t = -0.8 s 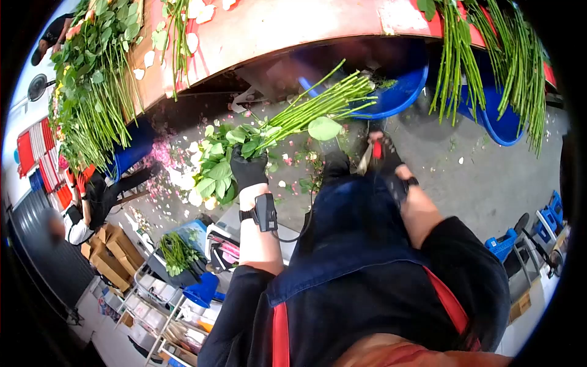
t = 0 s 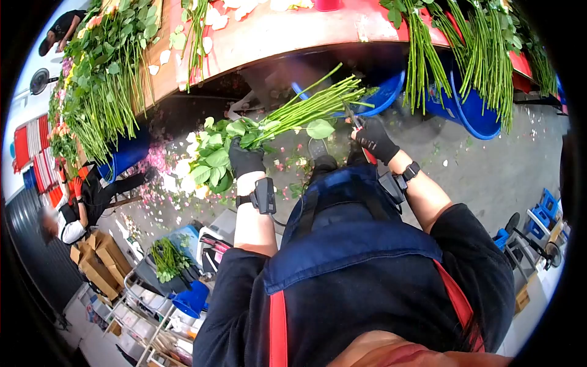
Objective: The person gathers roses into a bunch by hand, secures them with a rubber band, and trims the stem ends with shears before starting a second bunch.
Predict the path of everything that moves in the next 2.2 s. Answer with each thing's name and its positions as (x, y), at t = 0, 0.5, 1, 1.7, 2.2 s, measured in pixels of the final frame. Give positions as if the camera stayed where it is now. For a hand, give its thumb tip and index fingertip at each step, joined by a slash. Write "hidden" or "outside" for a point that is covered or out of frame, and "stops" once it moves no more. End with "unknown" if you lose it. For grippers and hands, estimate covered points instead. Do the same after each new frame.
bunch of white roses: (263, 131) (262, 130) (254, 135) (252, 137) (258, 137)
red-handled shears: (360, 134) (361, 125) (364, 146) (360, 130) (355, 126)
right hand: (352, 136)/(348, 124) (351, 129)/(348, 109) (354, 146)/(344, 132) (350, 133)/(344, 114) (346, 130)/(345, 122)

